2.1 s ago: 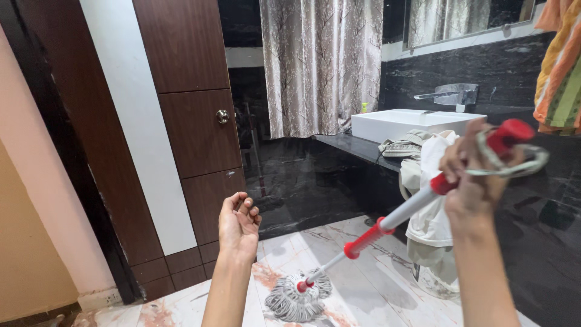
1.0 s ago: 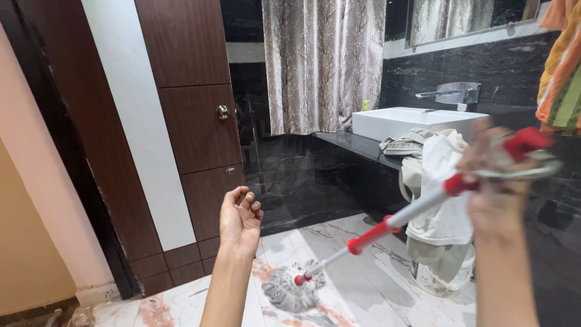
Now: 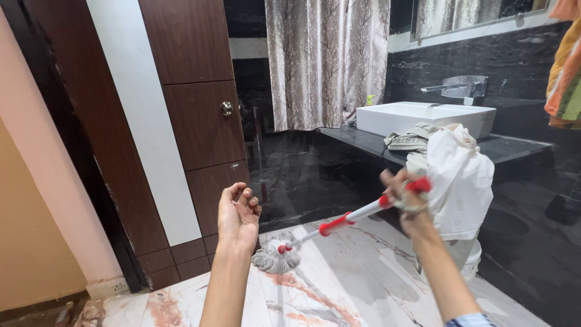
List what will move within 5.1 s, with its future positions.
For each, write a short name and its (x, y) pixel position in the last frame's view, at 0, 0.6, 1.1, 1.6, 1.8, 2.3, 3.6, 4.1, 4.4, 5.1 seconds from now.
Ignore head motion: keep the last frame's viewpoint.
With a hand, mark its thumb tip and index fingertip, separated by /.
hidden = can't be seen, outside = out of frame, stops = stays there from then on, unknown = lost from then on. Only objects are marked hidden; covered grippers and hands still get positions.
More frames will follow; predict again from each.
red and grey string mop: (337, 223) (387, 230) (337, 228) (416, 256) (405, 239) (329, 232) (315, 232) (319, 255) (314, 236) (302, 240)
left hand: (236, 185)/(241, 187) (238, 184)/(244, 185) (237, 185)/(242, 187) (238, 182)/(243, 185) (240, 183)/(245, 184) (241, 185)/(246, 188) (240, 187)/(245, 189) (242, 188)/(247, 190) (243, 189)/(248, 190) (310, 226)/(312, 195)
right hand: (387, 175)/(398, 189) (536, 147)/(525, 167) (397, 180)/(414, 192) (553, 113)/(543, 135) outside (398, 194)/(406, 200) (342, 208)/(354, 223) (327, 194)/(346, 216) (319, 217)/(333, 228) (297, 221)/(309, 219)

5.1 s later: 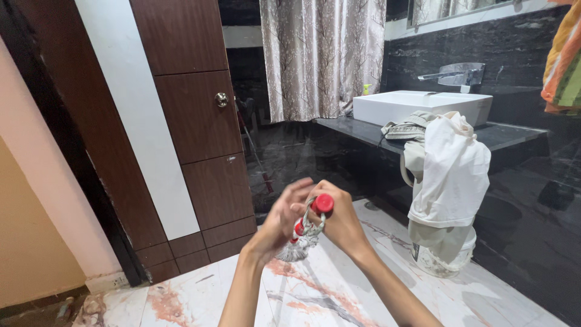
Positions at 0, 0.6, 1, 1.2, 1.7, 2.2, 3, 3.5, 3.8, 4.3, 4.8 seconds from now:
red and grey string mop: (300, 228) (261, 229) (274, 223) (278, 226) (258, 227) (268, 225) (280, 241) (273, 224) (279, 222) (263, 251) (264, 227)
left hand: (309, 214)/(310, 184) (211, 157)/(219, 181) (263, 204)/(260, 214) (274, 223)/(267, 227) (198, 144)/(185, 145) (242, 171)/(242, 182) (247, 144)/(249, 167) (250, 181)/(250, 199) (276, 191)/(273, 206) (131, 137)/(147, 156) (200, 177)/(209, 195)
right hand: (296, 209)/(308, 208) (388, 141)/(384, 134) (387, 146)/(382, 145) (390, 145)/(385, 145) (428, 130)/(392, 130) (426, 133)/(390, 133) (424, 137)/(394, 137) (420, 141)/(390, 142) (421, 141)/(394, 143) (411, 142)/(392, 149) (403, 146)/(391, 155)

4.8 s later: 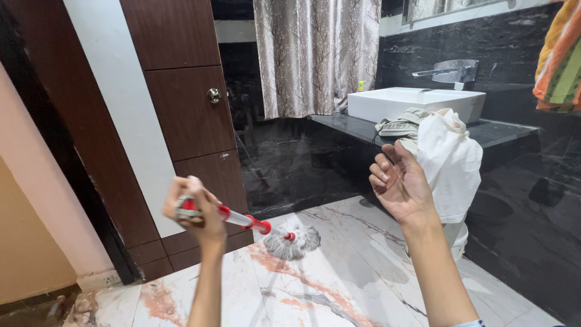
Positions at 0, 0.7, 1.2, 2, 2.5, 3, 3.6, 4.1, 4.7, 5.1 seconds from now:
red and grey string mop: (258, 225) (265, 228) (262, 232) (257, 236) (273, 226) (281, 219) (248, 250) (276, 224) (280, 231) (268, 240)
left hand: (193, 176)/(202, 195) (196, 170)/(216, 191) (202, 145)/(201, 164) (134, 142)/(145, 162) (240, 172)/(233, 185) (262, 181)/(259, 177) (81, 137)/(104, 172) (236, 166)/(230, 188) (238, 161)/(230, 188) (180, 146)/(177, 175)

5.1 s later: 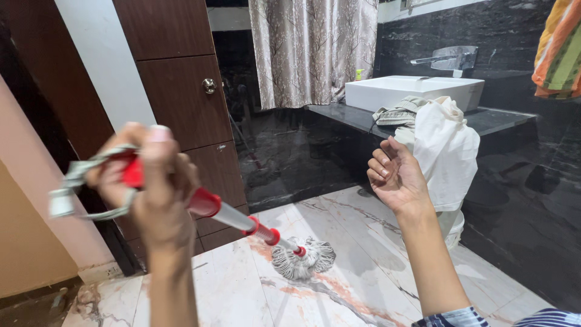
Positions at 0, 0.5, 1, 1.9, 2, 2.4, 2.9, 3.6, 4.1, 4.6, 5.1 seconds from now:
red and grey string mop: (262, 232) (284, 214) (274, 213) (285, 216) (291, 216) (289, 210) (245, 235) (295, 211) (278, 218) (279, 221) (283, 214)
left hand: (166, 134)/(164, 164) (266, 193)/(259, 210) (234, 165)/(228, 183) (267, 193)/(266, 208) (284, 208)/(277, 220) (279, 187)/(269, 202) (82, 131)/(93, 172) (285, 199)/(276, 212) (230, 159)/(223, 179) (243, 159)/(233, 180) (264, 206)/(256, 212)
right hand: (390, 138)/(385, 148) (391, 141)/(386, 151) (396, 138)/(392, 148) (395, 141)/(390, 151) (399, 139)/(395, 149) (404, 139)/(400, 149) (401, 139)/(397, 148) (396, 140)/(392, 150) (400, 140)/(395, 149) (395, 142)/(391, 152) (396, 144)/(392, 153)

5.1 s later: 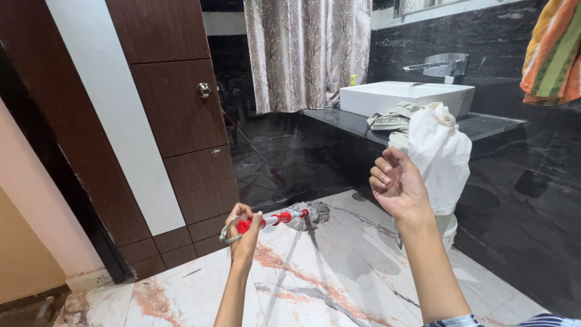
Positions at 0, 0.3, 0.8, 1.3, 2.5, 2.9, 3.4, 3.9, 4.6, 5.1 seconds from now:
red and grey string mop: (281, 218) (283, 216) (288, 229) (313, 208) (320, 209) (345, 205) (376, 213) (313, 213) (379, 219) (315, 215)
left hand: (261, 210)/(253, 216) (259, 172)/(250, 175) (271, 154)/(266, 163) (337, 211)/(305, 172) (242, 177)/(242, 179) (241, 177)/(241, 178) (245, 179)/(245, 181) (243, 180)/(244, 181) (243, 180)/(245, 182) (246, 184)/(251, 184)
right hand: (392, 147)/(388, 156) (394, 145)/(390, 155) (344, 166)/(334, 161) (310, 213)/(304, 190) (352, 186)/(351, 198) (426, 140)/(420, 148) (511, 135)/(507, 155) (355, 190)/(360, 207) (547, 112)/(529, 147) (355, 199)/(355, 212)

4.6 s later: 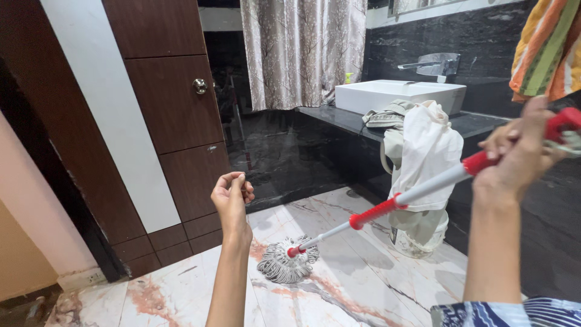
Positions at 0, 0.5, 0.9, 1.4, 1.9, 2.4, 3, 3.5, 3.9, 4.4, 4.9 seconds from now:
red and grey string mop: (376, 212) (312, 209) (328, 202) (367, 210) (318, 207) (327, 204) (327, 208) (316, 205) (365, 212) (327, 206) (334, 204)
left hand: (241, 174)/(244, 176) (244, 177)/(249, 178) (243, 178)/(248, 178) (244, 178)/(249, 178) (245, 180)/(249, 179) (247, 173)/(257, 175) (251, 174)/(261, 177) (247, 174)/(257, 176) (247, 174)/(256, 177) stops
right hand: (537, 107)/(519, 141) (351, 193)/(351, 206) (387, 157)/(385, 179) (513, 116)/(496, 138) (352, 182)/(360, 198) (375, 148)/(383, 172) (374, 159)/(380, 177) (354, 170)/(361, 190) (496, 103)/(491, 140) (377, 171)/(380, 185) (406, 146)/(411, 166)

